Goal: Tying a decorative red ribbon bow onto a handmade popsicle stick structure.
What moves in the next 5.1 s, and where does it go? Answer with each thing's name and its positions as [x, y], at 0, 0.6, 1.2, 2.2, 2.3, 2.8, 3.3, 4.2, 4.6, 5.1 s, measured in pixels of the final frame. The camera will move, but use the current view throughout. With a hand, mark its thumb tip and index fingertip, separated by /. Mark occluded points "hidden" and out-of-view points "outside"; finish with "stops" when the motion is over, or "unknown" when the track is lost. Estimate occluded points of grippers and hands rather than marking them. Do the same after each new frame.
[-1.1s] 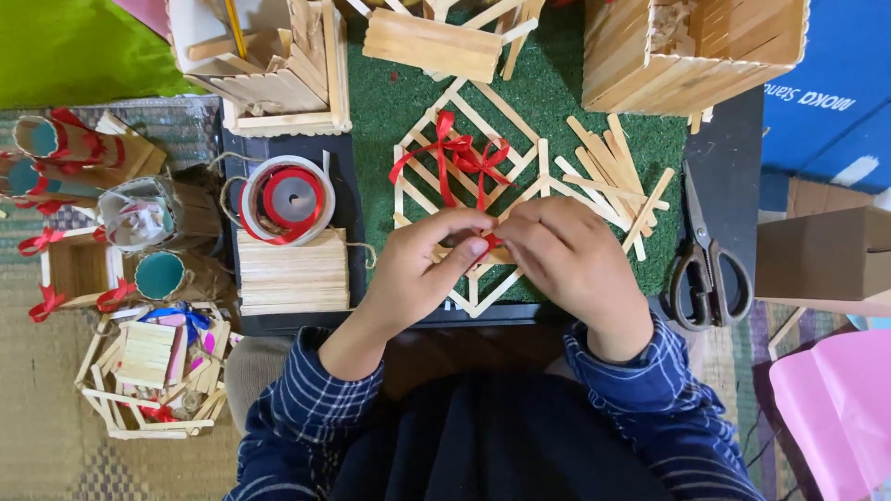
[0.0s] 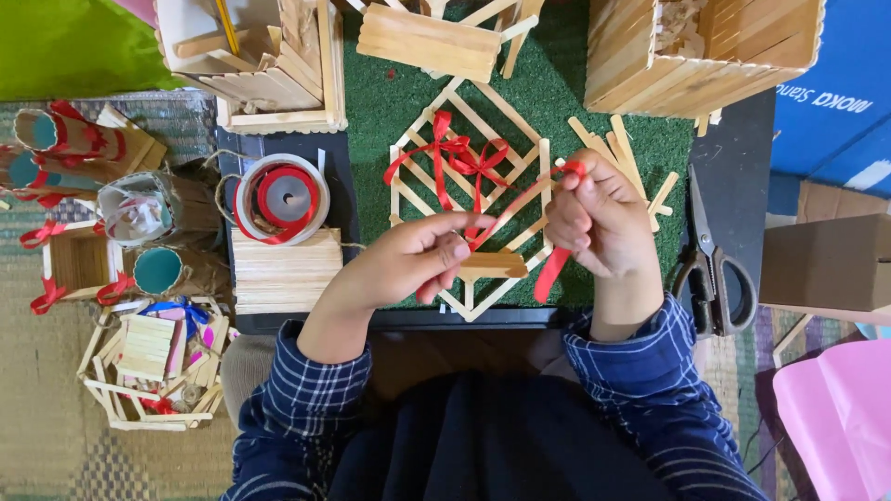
red ribbon strip: [536, 198] [499, 192] [505, 195] [491, 238] [489, 239] [480, 226] [488, 235] [476, 255] [487, 247] [489, 261]
left hand: [462, 246]/[488, 227] [416, 195]/[428, 191] [431, 192]/[445, 189] [458, 211]/[477, 192] [456, 210]/[472, 192] [430, 200]/[443, 190] [444, 210]/[460, 207] [463, 253]/[473, 249] [472, 243]/[470, 235] [487, 264]/[496, 253]
right hand: [584, 179]/[572, 181] [580, 173]/[565, 198] [593, 167]/[569, 185] [547, 211]/[530, 207] [534, 217]/[524, 216] [524, 209]/[520, 202] [536, 204]/[533, 199] [472, 259]/[472, 240] [496, 245]/[501, 214] [489, 259]/[493, 243]

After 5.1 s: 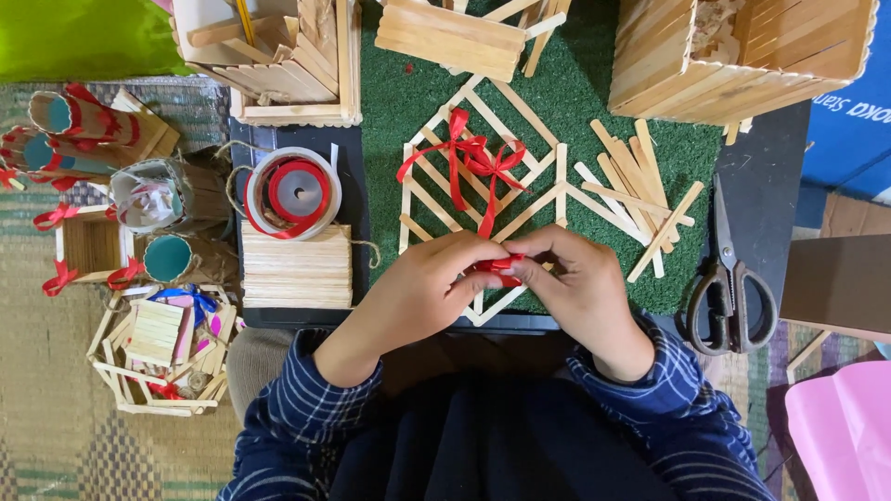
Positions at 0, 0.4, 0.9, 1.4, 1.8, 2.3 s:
left hand: [499, 271]/[509, 259] [490, 248]/[500, 258] [490, 252]/[500, 248] [487, 251]/[498, 247] [510, 266]/[513, 247] [499, 259]/[512, 261]
right hand: [502, 264]/[506, 248] [499, 266]/[494, 248] [521, 252]/[519, 248] [507, 265]/[511, 233] [514, 265]/[527, 221] [507, 257]/[506, 250]

